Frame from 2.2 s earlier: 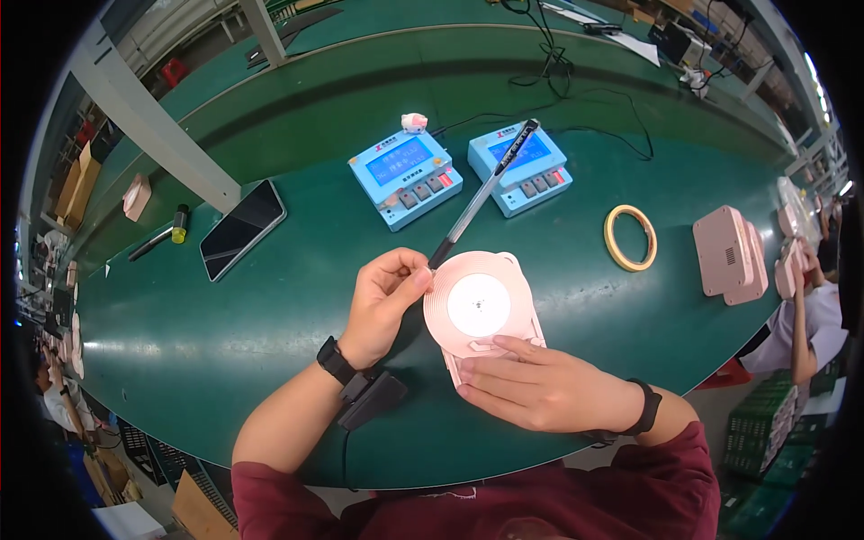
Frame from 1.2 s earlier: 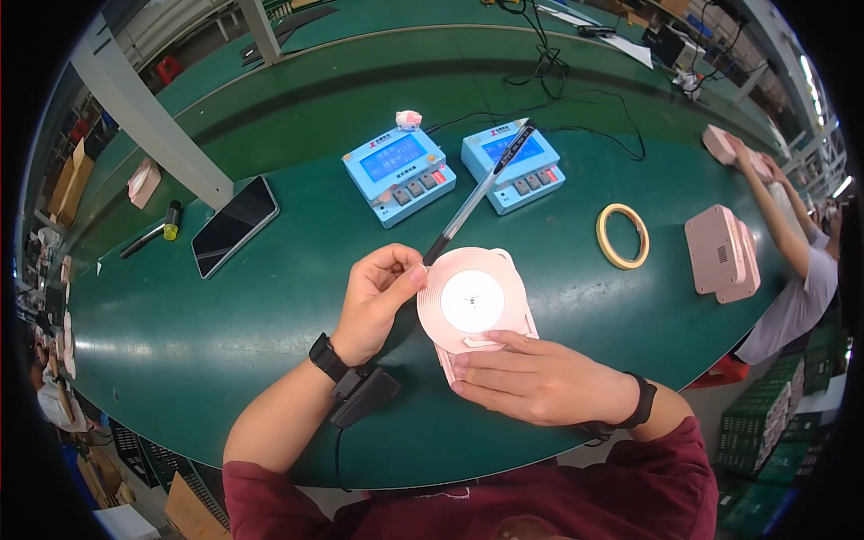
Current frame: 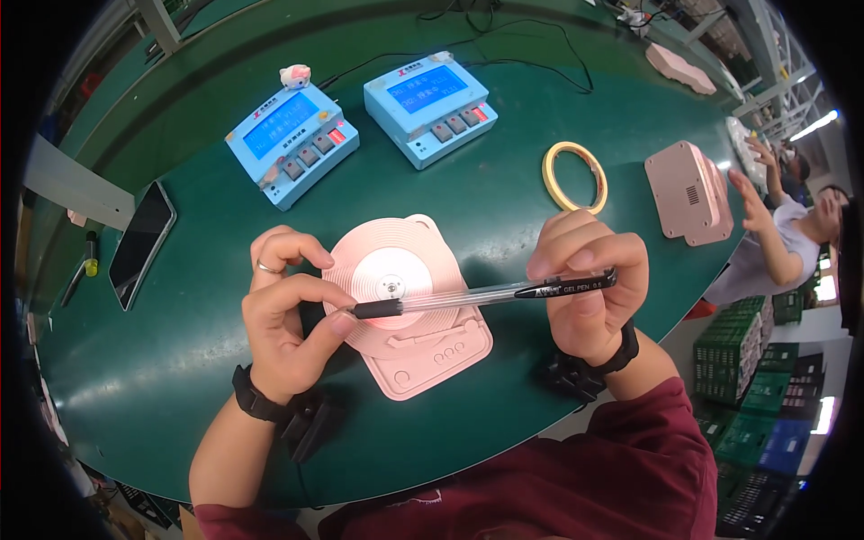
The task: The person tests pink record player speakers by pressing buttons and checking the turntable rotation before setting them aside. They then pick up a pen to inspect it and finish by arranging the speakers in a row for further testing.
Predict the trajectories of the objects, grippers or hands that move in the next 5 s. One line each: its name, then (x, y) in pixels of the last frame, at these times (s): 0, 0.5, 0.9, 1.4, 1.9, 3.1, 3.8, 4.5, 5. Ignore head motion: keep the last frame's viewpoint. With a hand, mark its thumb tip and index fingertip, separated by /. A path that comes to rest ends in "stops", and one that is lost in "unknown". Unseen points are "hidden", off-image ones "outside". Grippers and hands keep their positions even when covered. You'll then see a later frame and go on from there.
black and clear gel pen: (473, 296) (438, 284) (431, 278) (427, 262) (420, 258) (400, 240) stops
left hand: (349, 323)/(343, 306) (325, 303)/(317, 284) (324, 293)/(315, 277) (334, 288)/(321, 266) (333, 282)/(322, 262) (292, 245)/(312, 259) stops
right hand: (568, 299)/(575, 260) (553, 301)/(558, 260) (541, 289)/(546, 260) (538, 262)/(539, 247) (540, 250)/(537, 257) (502, 236)/(485, 223) stops

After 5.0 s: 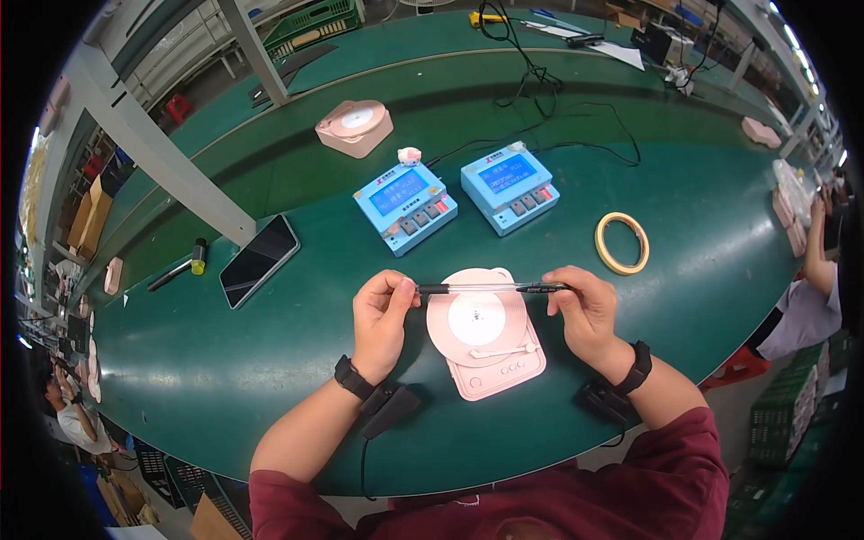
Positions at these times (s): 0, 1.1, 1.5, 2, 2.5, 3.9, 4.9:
black and clear gel pen: (483, 288) (484, 287) (496, 271) (509, 242) (513, 238) (506, 237) (501, 247)
pink record player speaker: (355, 127) (355, 127) (355, 127) (463, 111) (456, 87) (377, 329) (379, 333)
left hand: (408, 281)/(415, 293) (409, 286)/(415, 295) (395, 219)/(385, 196) (436, 118)/(488, 93) (445, 99)/(484, 72) (365, 373)/(358, 278) (363, 380)/(349, 277)
right hand: (554, 288)/(544, 278) (555, 286)/(545, 276) (567, 271)/(555, 263) (572, 253)/(559, 245) (574, 252)/(560, 245) (578, 247)/(561, 240) unknown

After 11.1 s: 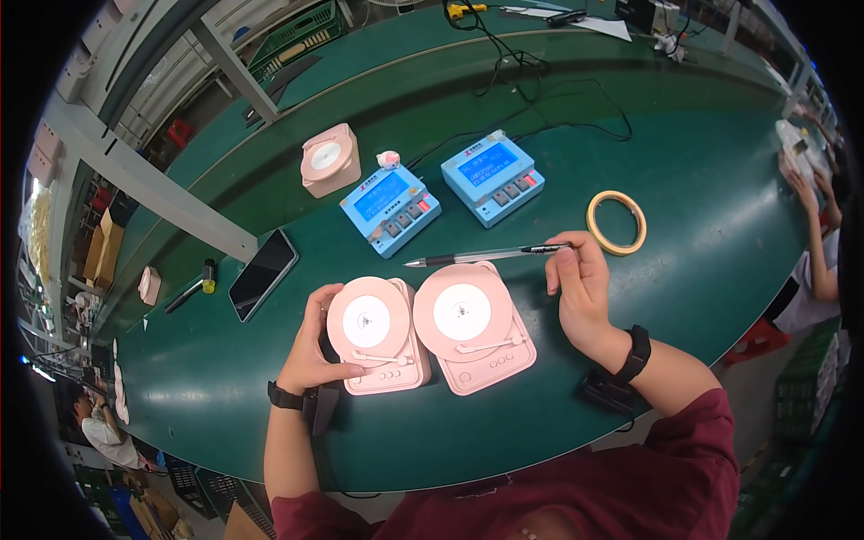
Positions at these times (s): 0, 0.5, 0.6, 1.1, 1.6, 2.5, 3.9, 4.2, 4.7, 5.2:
black and clear gel pen: (486, 254) (497, 233) (496, 235) (497, 242) (494, 247) (483, 244) (446, 251) stops
pink record player speaker: (473, 325) (473, 325) (473, 325) (473, 325) (473, 325) (473, 325) (504, 281) stops
pink record player speaker: (378, 335) (390, 334) (396, 338) (408, 334) stops
pink record player speaker: (329, 159) (329, 159) (329, 159) (388, 137) (358, 119) (335, 353) (350, 343) stops
left hand: (364, 372)/(340, 286) (383, 371)/(351, 289) (377, 358)/(350, 285) (371, 136)/(410, 130) (349, 149)/(354, 89) (322, 315)/(306, 308) (345, 384)/(316, 294) stops
right hand: (562, 248)/(548, 243) (562, 249)/(551, 245) (566, 245)/(552, 243) (569, 238)/(554, 236) (566, 241)/(549, 240) (543, 239)/(532, 235) (525, 339)/(524, 237) (528, 336)/(525, 239) (532, 332)/(527, 243) (539, 330)/(535, 246)

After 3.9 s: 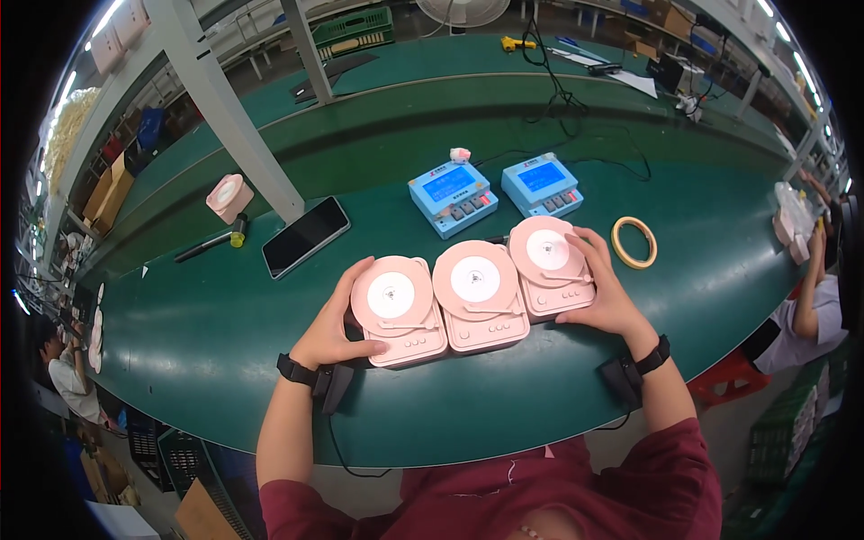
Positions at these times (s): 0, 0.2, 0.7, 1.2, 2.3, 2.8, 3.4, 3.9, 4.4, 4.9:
pink record player speaker: (229, 197) (229, 197) (229, 197) (229, 197) (229, 197) (229, 197) (229, 197) (229, 197) (229, 197) (431, 137)
left hand: (385, 349)/(369, 259) (384, 349)/(370, 260) (385, 349)/(371, 261) (385, 349)/(370, 260) (385, 350)/(367, 258) (386, 351)/(368, 261) (374, 331)/(359, 257) (375, 328)/(359, 256) (370, 322)/(354, 252) (388, 172)/(418, 124)

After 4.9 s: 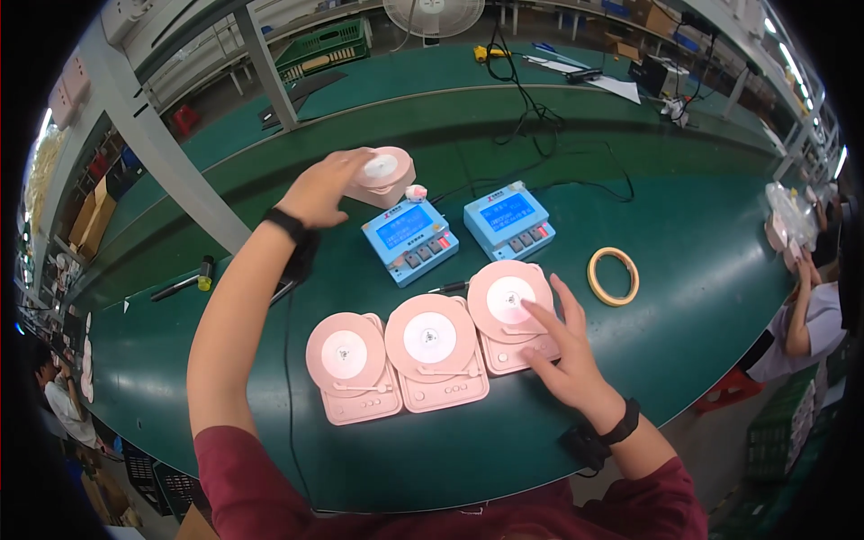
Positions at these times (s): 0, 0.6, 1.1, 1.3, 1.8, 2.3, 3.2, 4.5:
pink record player speaker: (513, 315) (510, 314) (525, 321) (528, 325) (564, 307) (604, 281) (679, 255) (704, 269)
pink record player speaker: (436, 351) (436, 351) (436, 351) (436, 351) (436, 351) (436, 351) (436, 351) (545, 333)
pink record player speaker: (379, 175) (407, 158) (271, 302) (274, 391) (276, 394) (354, 386) (395, 380) (377, 379)
left hand: (345, 209)/(372, 155) (385, 182)/(413, 141) (270, 301)/(240, 226) (281, 369)/(245, 313) (277, 384)/(250, 379) (340, 386)/(320, 374) (353, 399)/(348, 361) (356, 388)/(345, 366)
right hand: (527, 356)/(524, 308) (510, 374)/(500, 361) (521, 380)/(512, 366) (523, 380)/(514, 365) (575, 334)/(576, 312) (632, 289)/(632, 268) (709, 265)/(709, 249) (538, 363)/(545, 276)

